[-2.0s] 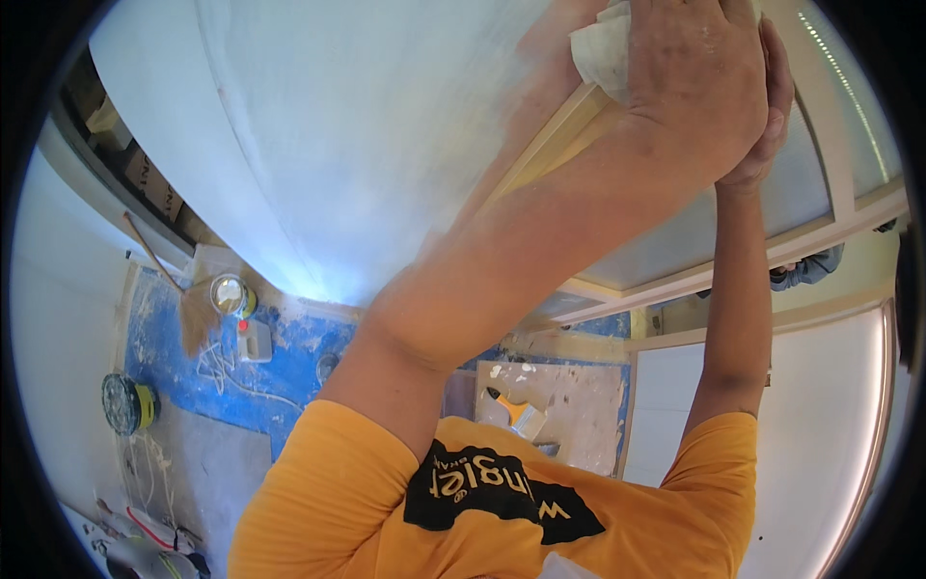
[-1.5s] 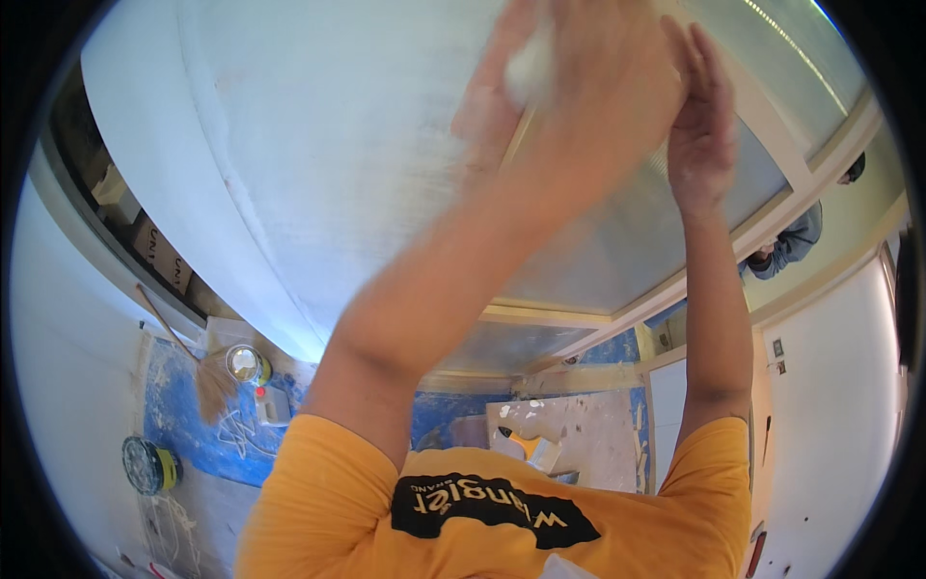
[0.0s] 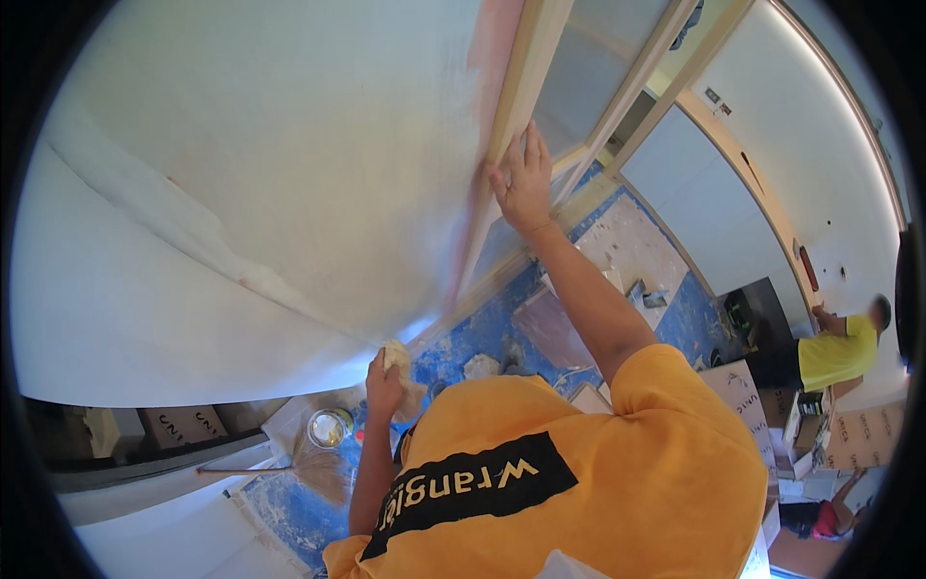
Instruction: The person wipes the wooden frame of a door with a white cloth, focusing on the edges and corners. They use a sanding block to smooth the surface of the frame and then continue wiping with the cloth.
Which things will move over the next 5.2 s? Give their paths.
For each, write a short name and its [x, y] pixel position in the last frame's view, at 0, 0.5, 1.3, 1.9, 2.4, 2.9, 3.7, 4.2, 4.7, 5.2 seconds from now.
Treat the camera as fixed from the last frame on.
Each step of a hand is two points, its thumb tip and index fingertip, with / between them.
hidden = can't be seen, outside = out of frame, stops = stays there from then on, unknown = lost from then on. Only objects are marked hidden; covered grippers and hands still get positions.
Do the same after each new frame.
white cloth: [402, 375] [408, 376] [405, 389] [418, 375] stops
left hand: [393, 366]/[382, 348] [398, 366]/[388, 347] [393, 379]/[381, 361] [409, 364]/[398, 345] [413, 361]/[403, 344] unknown
right hand: [488, 167]/[512, 130] [498, 106]/[523, 101] [508, 253]/[522, 257] [501, 181]/[507, 184] [490, 185]/[503, 190] [499, 153]/[512, 162] [502, 135]/[521, 136] [500, 130]/[524, 134] [508, 112]/[528, 120] [523, 84]/[541, 84]

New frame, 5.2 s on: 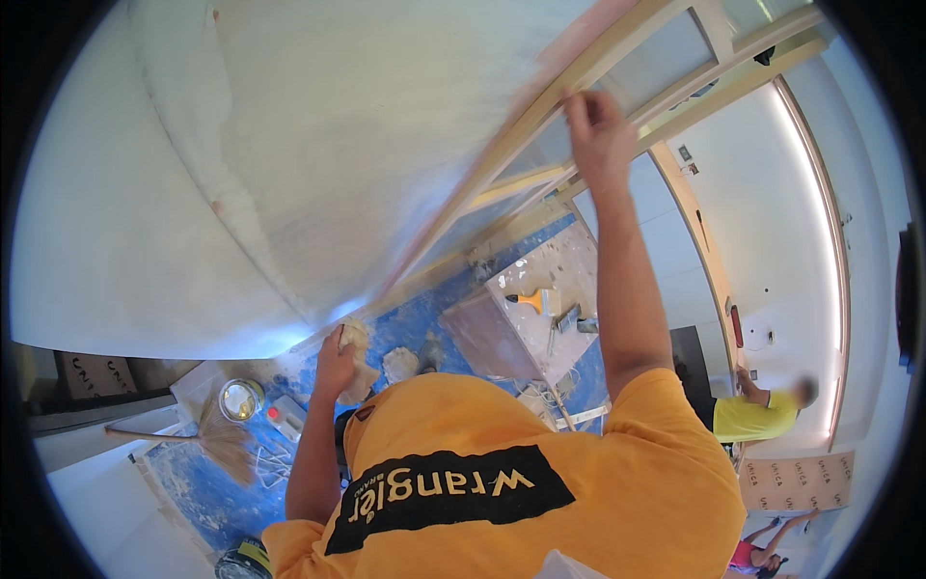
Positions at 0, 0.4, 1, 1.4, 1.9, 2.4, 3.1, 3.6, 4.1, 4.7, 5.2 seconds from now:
white cloth: [359, 360] [360, 358] [353, 362] [390, 350] [469, 323] [464, 318] [411, 331] [446, 298] [438, 259] [429, 213] [487, 248]
utility knife: [551, 339] [551, 339] [551, 339] [551, 339] [551, 331] [551, 337] [522, 286] [499, 275] [567, 285] [569, 174] [559, 156]
left hand: [350, 345]/[341, 326] [347, 346]/[339, 325] [344, 351]/[336, 332] [386, 334]/[379, 317] [473, 309]/[464, 297] [469, 301]/[458, 290] [432, 293]/[428, 297] [483, 247]/[478, 186] [530, 211]/[515, 141] [518, 197]/[518, 129] [510, 181]/[508, 161]
right hand: [562, 94]/[573, 100] [508, 151]/[522, 153] [573, 81]/[580, 92] [506, 313]/[510, 308] [547, 334]/[554, 339] [548, 330]/[547, 333] [514, 291]/[514, 282] [495, 291]/[505, 270] [561, 290]/[566, 276] [553, 175]/[566, 161] [546, 158]/[561, 146]

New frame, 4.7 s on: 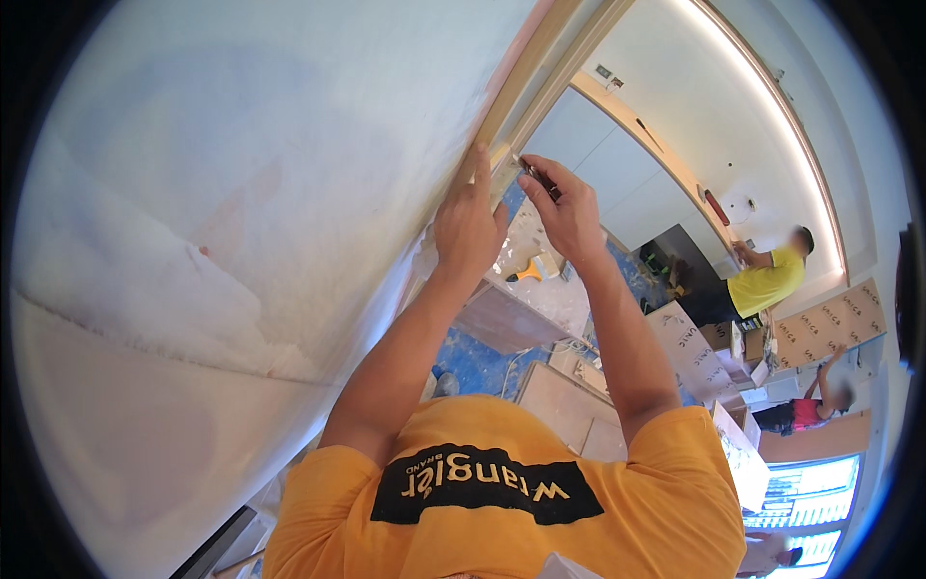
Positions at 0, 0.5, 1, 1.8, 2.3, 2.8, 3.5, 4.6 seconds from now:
white cloth: [427, 258] [490, 265] [519, 226] [511, 236] [512, 236] [512, 242] [517, 234] [535, 219]
utility knife: [538, 175] [524, 163] [504, 128] [494, 137] [502, 133] [493, 139] [500, 128] [516, 100]
left hand: [497, 208]/[473, 149] [485, 198]/[474, 178] [487, 126]/[495, 126] [479, 137]/[492, 143] [485, 133]/[495, 141] [480, 139]/[493, 151] [487, 126]/[499, 139] [504, 98]/[520, 118]
right hand: [525, 181]/[529, 162] [514, 171]/[521, 151] [507, 143]/[513, 130] [499, 151]/[505, 143] [502, 146]/[510, 142] [498, 153]/[505, 147] [504, 142]/[509, 135] [522, 114]/[531, 117]

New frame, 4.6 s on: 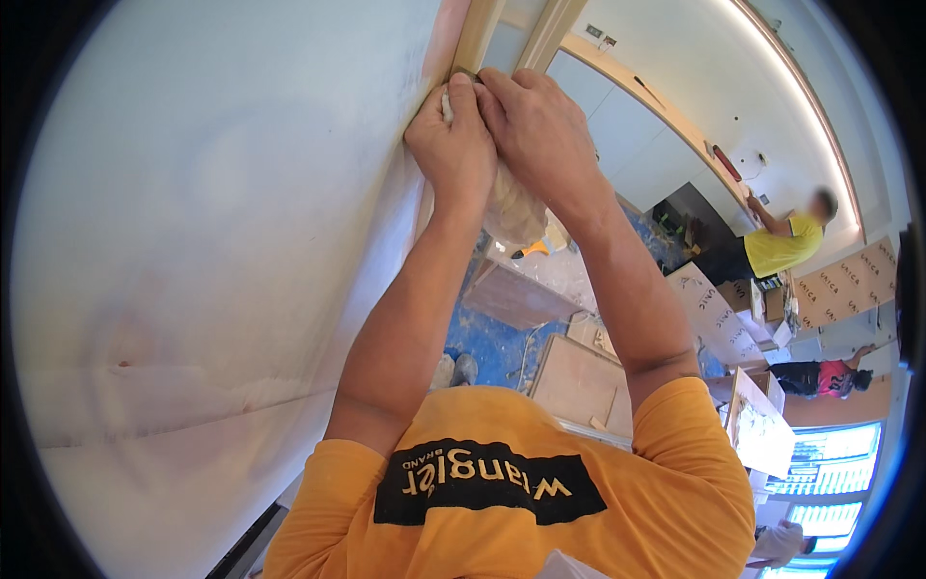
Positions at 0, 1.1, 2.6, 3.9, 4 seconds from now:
white cloth: [512, 208] [501, 235] [483, 251] [483, 244] [483, 243]
utility knife: [472, 78] [461, 125] [451, 148] stops
left hand: [459, 78]/[482, 97] [450, 119]/[467, 131] [440, 151]/[454, 159] stops
right hand: [479, 93]/[494, 93] [468, 133]/[483, 134] [456, 163]/[464, 156] stops

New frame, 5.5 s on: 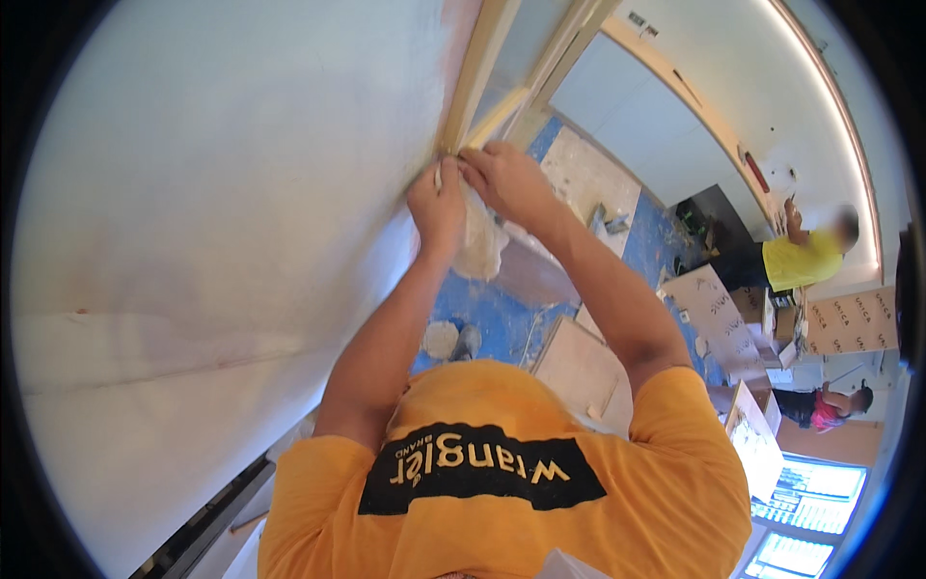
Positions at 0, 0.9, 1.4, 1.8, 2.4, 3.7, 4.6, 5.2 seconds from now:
white cloth: [479, 240] [440, 174] [429, 222] [434, 114] [473, 264] [444, 370] [431, 260] [463, 289]
utility knife: [457, 158] [610, 37] outside outside [588, 50] [574, 270] [584, 264] [584, 264]
left hand: [450, 163]/[455, 167] [527, 106]/[501, 42] [505, 165]/[483, 110] [545, 18]/outside [479, 192]/[450, 146] [445, 361]/[432, 365] [416, 233]/[404, 230] [449, 262]/[450, 263]
right hand: [466, 169]/[467, 156] [597, 34]/[595, 25] outside outside [572, 46]/[574, 41] [569, 268]/[574, 269] [601, 232]/[604, 243] [592, 220]/[597, 229]

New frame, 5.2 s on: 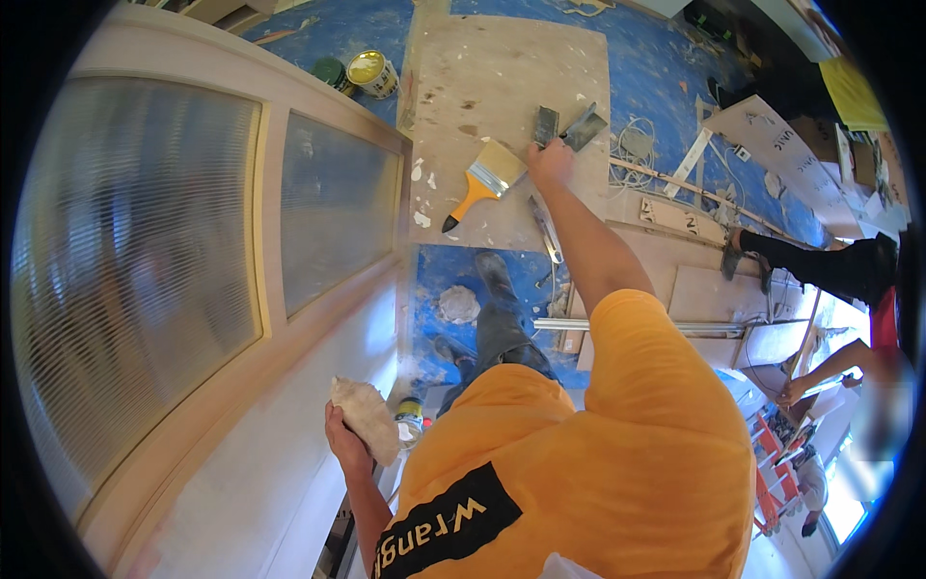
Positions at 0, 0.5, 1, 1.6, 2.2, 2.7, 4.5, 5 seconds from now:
white cloth: [368, 417] [368, 426] [297, 518] [267, 524] [266, 528] [271, 521] [287, 467] [299, 478]
black sanding block: [544, 129] [326, 360] [226, 524] [187, 530] [185, 535] [187, 526] [207, 475] [222, 480]
left hand: [336, 409]/[346, 391] [340, 386]/[349, 371] [256, 498]/[218, 485] [214, 504]/[181, 494] [210, 507]/[179, 499] [212, 498]/[182, 489] [243, 450]/[217, 440] [242, 453]/[217, 441]
right hand: [534, 141]/[551, 146] [376, 337]/[361, 325] [218, 489]/[213, 471] [174, 490]/[166, 472] [174, 500]/[165, 477] [178, 491]/[170, 468] [203, 448]/[201, 427] [214, 445]/[209, 425]

